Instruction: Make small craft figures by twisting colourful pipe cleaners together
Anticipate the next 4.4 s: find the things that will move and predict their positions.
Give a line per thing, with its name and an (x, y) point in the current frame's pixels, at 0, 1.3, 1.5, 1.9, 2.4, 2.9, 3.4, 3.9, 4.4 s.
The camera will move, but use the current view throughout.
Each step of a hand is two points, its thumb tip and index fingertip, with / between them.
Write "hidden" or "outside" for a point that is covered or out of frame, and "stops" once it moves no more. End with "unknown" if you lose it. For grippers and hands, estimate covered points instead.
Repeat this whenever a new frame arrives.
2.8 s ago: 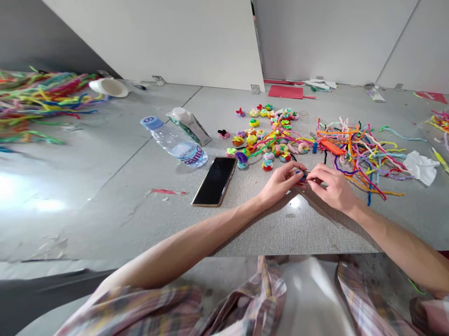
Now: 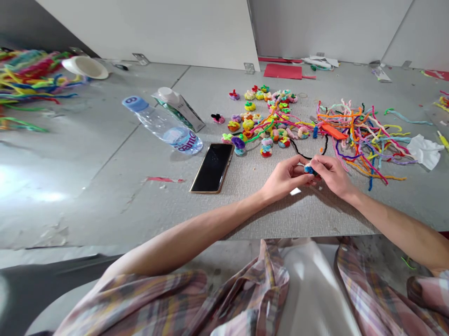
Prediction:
blue and red pipe cleaner figure: (309, 170) (308, 168) (309, 170) (309, 169) (307, 170) (307, 169) (306, 166) (306, 164) (306, 159)
left hand: (317, 178)/(311, 170) (312, 178)/(311, 166) (312, 179)/(312, 170) (311, 178)/(312, 168) (309, 177)/(316, 166) (308, 176)/(320, 163) (306, 164)/(313, 163) (309, 168)/(308, 161) (311, 164)/(307, 161)
right hand: (309, 161)/(319, 176) (308, 170)/(313, 175) (310, 172)/(314, 174) (307, 171)/(310, 174) (307, 167)/(311, 171) (306, 169)/(308, 171) (305, 161)/(305, 168) (306, 159)/(309, 168) (307, 158)/(307, 167)

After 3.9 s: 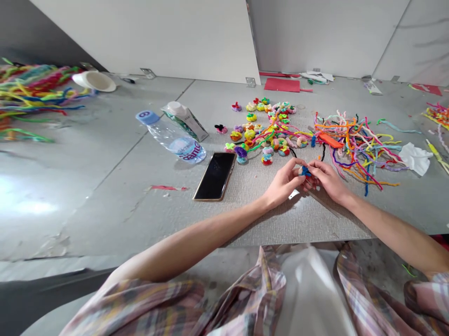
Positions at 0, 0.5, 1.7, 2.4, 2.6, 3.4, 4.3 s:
left hand: (308, 175)/(307, 169) (310, 172)/(306, 169) (308, 180)/(307, 171) (307, 179)/(307, 171) (307, 179)/(307, 170) (305, 180)/(310, 179) (303, 176)/(305, 171)

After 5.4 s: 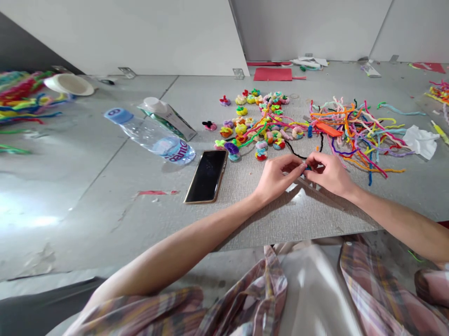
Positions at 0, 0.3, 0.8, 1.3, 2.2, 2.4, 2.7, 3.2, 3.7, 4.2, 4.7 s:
blue and red pipe cleaner figure: (307, 168) (306, 169) (304, 168) (303, 167) (297, 156) (297, 160) (297, 162) (255, 121) (219, 150) (190, 174) (194, 174)
left hand: (307, 167)/(305, 169) (310, 165)/(302, 170) (309, 175)/(309, 165) (310, 175)/(308, 161) (295, 147)/(297, 164) (298, 149)/(297, 161) (300, 154)/(293, 159) (269, 132)/(266, 125) (232, 136)/(230, 139) (227, 169)/(217, 159) (231, 166)/(218, 156)
right hand: (305, 173)/(307, 172) (305, 170)/(306, 168) (303, 166)/(307, 172) (305, 164)/(305, 169) (313, 146)/(309, 161) (313, 146)/(309, 161) (312, 147)/(310, 161) (311, 148)/(310, 162) (310, 150)/(309, 163) stops

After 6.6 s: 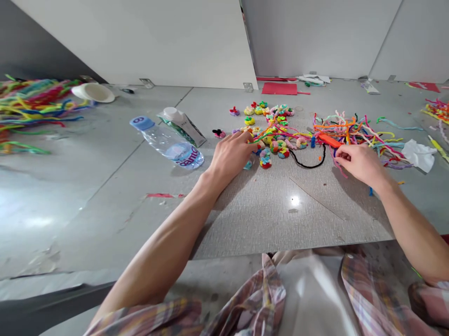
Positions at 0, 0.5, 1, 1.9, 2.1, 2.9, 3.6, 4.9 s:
light pink pipe cleaner: (340, 167) (341, 167) (331, 161) (306, 176) (304, 176) (307, 153) (308, 158) (302, 158)
black pipe cleaner: (309, 167) (309, 167) (309, 167) (309, 167) (309, 167) (309, 167) (309, 167) (306, 184)
left hand: (251, 149)/(257, 154) (268, 157)/(278, 154) (271, 160)/(284, 154) (284, 174)/(288, 166) (283, 172)/(290, 163) (275, 160)/(266, 167) (276, 162)/(273, 167) (283, 172)/(280, 177)
right hand: (337, 158)/(337, 161) (341, 166)/(342, 170) (337, 169)/(339, 173) (325, 181)/(326, 183) (325, 184)/(326, 185) (333, 150)/(336, 152) (336, 157)/(336, 160) (309, 181)/(308, 186)

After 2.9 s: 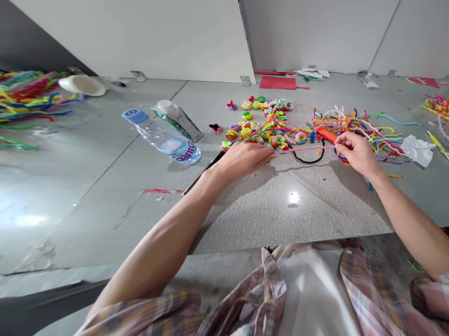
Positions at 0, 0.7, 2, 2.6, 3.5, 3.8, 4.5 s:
light pink pipe cleaner: (306, 148) (307, 153) (301, 153) (306, 152) (302, 157) (302, 157) (294, 151)
black pipe cleaner: (309, 162) (309, 162) (305, 178) (303, 173) (308, 155) (307, 156) (300, 154)
left hand: (274, 155)/(264, 162) (275, 157)/(272, 163) (282, 167)/(279, 172) (283, 160)/(284, 164) (285, 160)/(287, 170) (282, 159)/(286, 169) (272, 151)/(257, 160)
right hand: (332, 145)/(335, 147) (335, 153)/(336, 155) (308, 177)/(307, 182) (308, 170)/(306, 175) (320, 156)/(319, 162) stops

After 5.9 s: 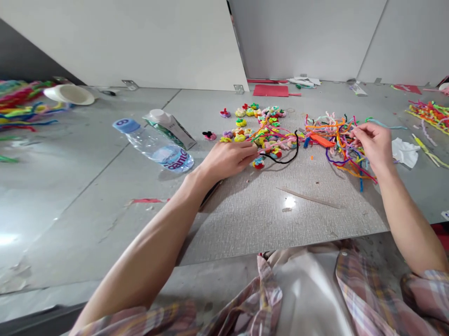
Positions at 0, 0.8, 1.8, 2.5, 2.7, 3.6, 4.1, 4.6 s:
light pink pipe cleaner: (278, 146) (288, 154) (281, 165) stops
black pipe cleaner: (290, 161) (304, 165) (306, 164) (306, 164) (306, 164) (306, 164) (306, 164) (298, 168)
light blue pipe cleaner: hidden hidden (347, 147) (356, 137) (365, 122) (305, 144) (291, 149) (295, 166)
left hand: (255, 155)/(251, 163) (270, 170)/(267, 174) (269, 166)/(267, 169) (271, 165)/(272, 169) (271, 163)/(271, 167) (289, 154)/(289, 168) (272, 158)/(273, 164) (283, 166)/(284, 169)
right hand: (350, 130)/(349, 134) (349, 151)/(347, 145) (348, 147)/(344, 148) (353, 129)/(357, 129) (363, 110)/(363, 113) (316, 130)/(321, 138) (330, 132)/(332, 137) (295, 169)/(296, 170)

